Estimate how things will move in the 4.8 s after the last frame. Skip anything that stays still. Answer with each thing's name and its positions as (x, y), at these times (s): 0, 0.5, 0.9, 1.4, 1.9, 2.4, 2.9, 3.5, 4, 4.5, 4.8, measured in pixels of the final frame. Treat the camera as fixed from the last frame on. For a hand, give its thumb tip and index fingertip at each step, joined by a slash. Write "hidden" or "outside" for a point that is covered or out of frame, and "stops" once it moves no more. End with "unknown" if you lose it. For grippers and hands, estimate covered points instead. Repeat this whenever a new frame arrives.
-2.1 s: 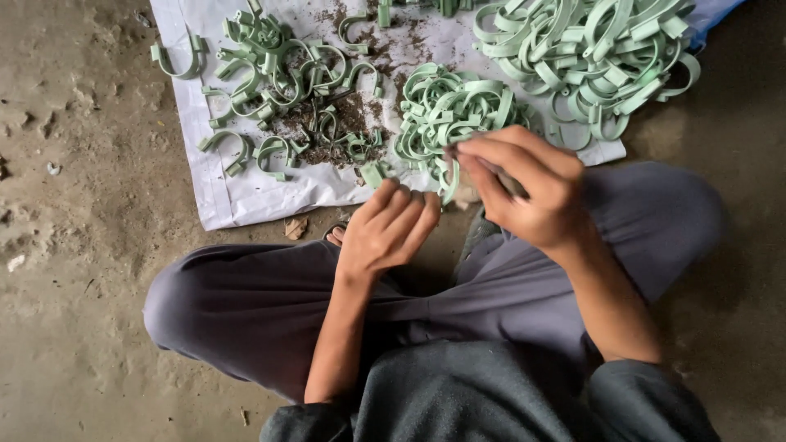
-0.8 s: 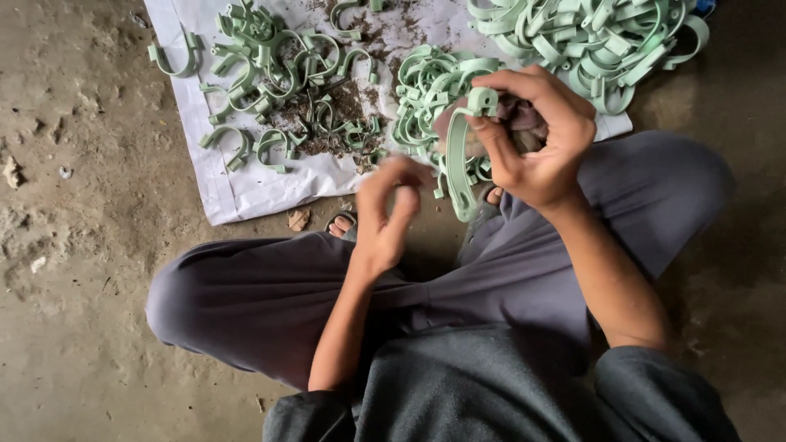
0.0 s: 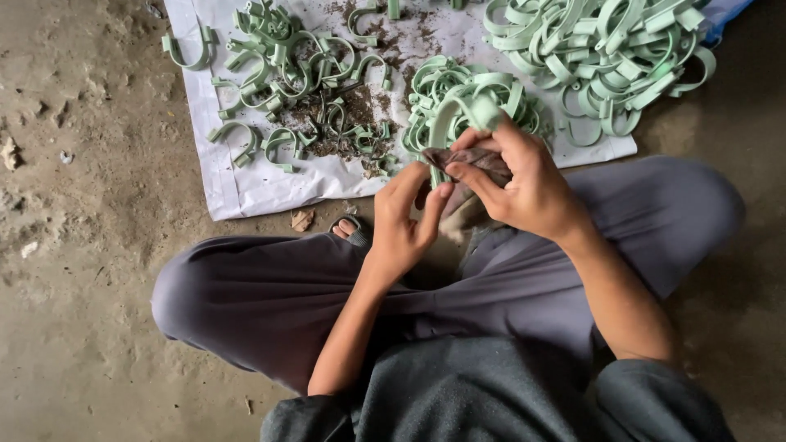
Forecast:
light green plastic U-shaped pipe clamp: (447, 120) (444, 139) (440, 146) (440, 143) (486, 164) (462, 132) (440, 113) (437, 119) (447, 142) (462, 137) (443, 129)
dirty pink-brown rag: (469, 174) (468, 179) (508, 108) (470, 162) (536, 146) (622, 133) (479, 179) (489, 157) (487, 163) (488, 168) (480, 172)
left hand: (444, 185)/(435, 197) (449, 196)/(440, 202) (443, 184)/(441, 204) (440, 181)/(425, 214) (457, 213)/(458, 236) (434, 175)/(450, 194) (420, 162)/(428, 143) (432, 171)/(437, 160) (444, 187)/(442, 168) (454, 192)/(455, 167) (453, 178)/(449, 155)
right hand: (450, 167)/(457, 153) (446, 161)/(443, 158) (453, 133)/(450, 132) (462, 113)/(457, 109) (510, 142)/(522, 157) (691, 72)/(710, 67) (450, 162)/(453, 148) (470, 153)/(471, 137) (476, 138)/(468, 137) (489, 127)/(483, 121) (460, 152)/(457, 143)

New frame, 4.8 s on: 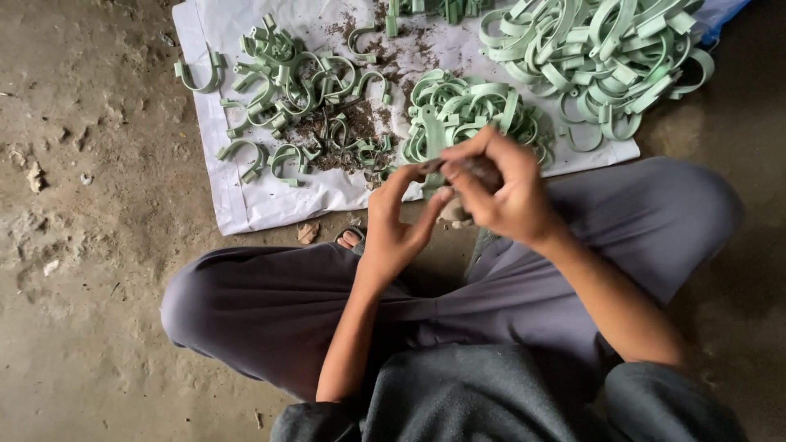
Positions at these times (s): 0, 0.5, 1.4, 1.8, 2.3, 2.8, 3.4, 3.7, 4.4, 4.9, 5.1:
light green plastic U-shaped pipe clamp: (432, 141) (457, 185) (444, 179) (434, 169) (428, 181) (428, 174) (424, 175) (421, 181) (422, 129) (668, 188) (630, 207)
dirty pink-brown rag: (469, 182) (483, 164) (477, 167) (468, 179) (479, 172) (475, 168) (476, 162) (456, 159) (474, 193) (495, 176) (493, 186)
left hand: (444, 188)/(439, 166) (434, 195)/(444, 211) (449, 202)/(452, 192) (435, 188)/(436, 196) (430, 187)/(432, 191) (416, 190)/(431, 215) (411, 192)/(415, 212) (395, 181)/(400, 185) (477, 199)/(475, 201) (479, 197)/(471, 219) (480, 197)/(472, 218)
right hand: (449, 163)/(446, 154) (458, 141)/(459, 145) (448, 153)/(451, 143) (444, 154)/(455, 163) (470, 130)/(479, 139) (471, 140)/(480, 151) (446, 163)/(433, 134) (438, 166)/(431, 160) (468, 137)/(456, 129) (604, 173)/(575, 177) (587, 180)/(557, 185)

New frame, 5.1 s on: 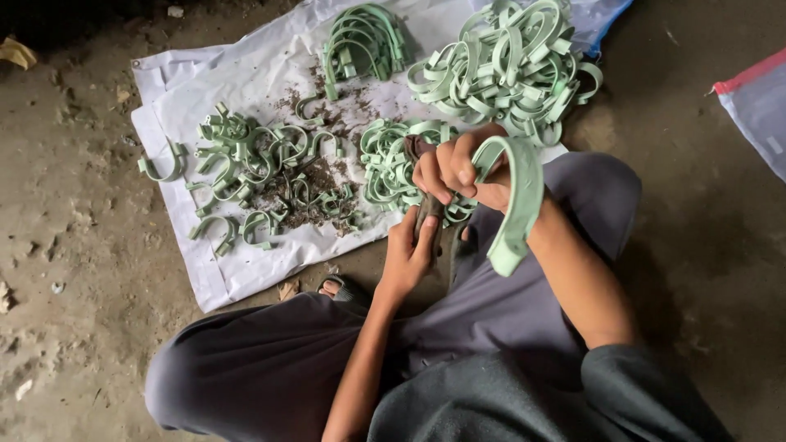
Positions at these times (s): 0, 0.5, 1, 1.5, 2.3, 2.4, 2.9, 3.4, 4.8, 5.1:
light green plastic U-shaped pipe clamp: (522, 190) (472, 213) hidden hidden hidden hidden hidden hidden hidden hidden
dirty pink-brown rag: (429, 203) (434, 215) (448, 240) (425, 231) (352, 218) (359, 232) (381, 229) (385, 242) (372, 202) (379, 217)
light green plastic U-shaped pipe clamp: (217, 231) (217, 231) (217, 231) (217, 231) (217, 231) (217, 231) (217, 231) (178, 226) (323, 186) (331, 183)
left hand: (428, 217)/(426, 237) (441, 221)/(430, 232) (471, 247)/(460, 250) (455, 233)/(428, 231) (242, 330)/(230, 274) (138, 288)/(123, 273) (224, 246)/(214, 249) (193, 242)/(191, 251) (345, 219)/(326, 194) (343, 218)/(329, 188)
right hand: (483, 177)/(467, 187) (471, 197)/(449, 200) (470, 89)/(467, 87) (439, 142)/(452, 124) (400, 166)/(400, 172) (395, 169)/(419, 191) (389, 195)/(387, 186) (393, 216)/(383, 195) (365, 186)/(364, 164) (352, 212)/(346, 188)

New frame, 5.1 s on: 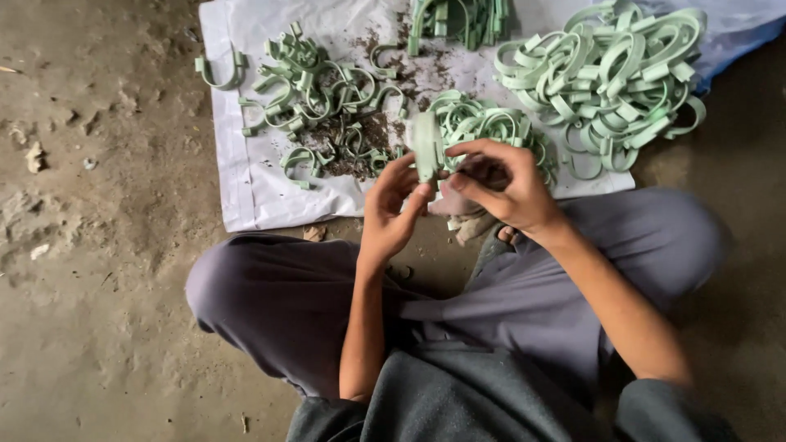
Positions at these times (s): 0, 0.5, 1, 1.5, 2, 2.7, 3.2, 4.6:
dirty pink-brown rag: (469, 196) (465, 193) (464, 210) (466, 205) (460, 197) (469, 176) (485, 200) (469, 203)
light green plastic U-shaped pipe clamp: (425, 145) (451, 140) (451, 149) (459, 147) (432, 159) (390, 161) (382, 171) (434, 167)
left hand: (428, 185)/(423, 150) (374, 207)/(376, 169) (450, 213)/(449, 190) (317, 227)/(300, 213) (444, 212)/(435, 197) (410, 203)/(414, 188) (405, 214)/(409, 206) (429, 223)/(431, 198)
right hand: (445, 183)/(444, 156) (451, 157)/(463, 159) (460, 157)/(468, 164) (472, 152)/(479, 160) (431, 192)/(444, 168) (490, 165)/(509, 168) (525, 190)/(516, 198) (471, 186)/(457, 161)

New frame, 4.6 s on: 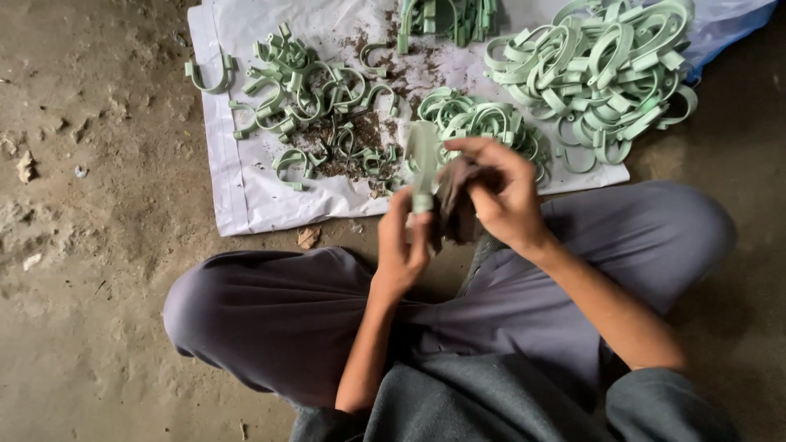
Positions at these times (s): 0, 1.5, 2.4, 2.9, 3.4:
dirty pink-brown rag: (459, 194) (452, 197) (461, 203) (460, 196) (444, 219)
left hand: (420, 216)/(422, 191) (423, 211)/(429, 192) (430, 222)/(432, 198) (426, 220)/(431, 193) (409, 205)/(430, 185)
right hand: (461, 177)/(445, 151) (446, 178)/(448, 174) (447, 160)/(446, 154) (448, 179)/(446, 182) (430, 196)/(428, 197)

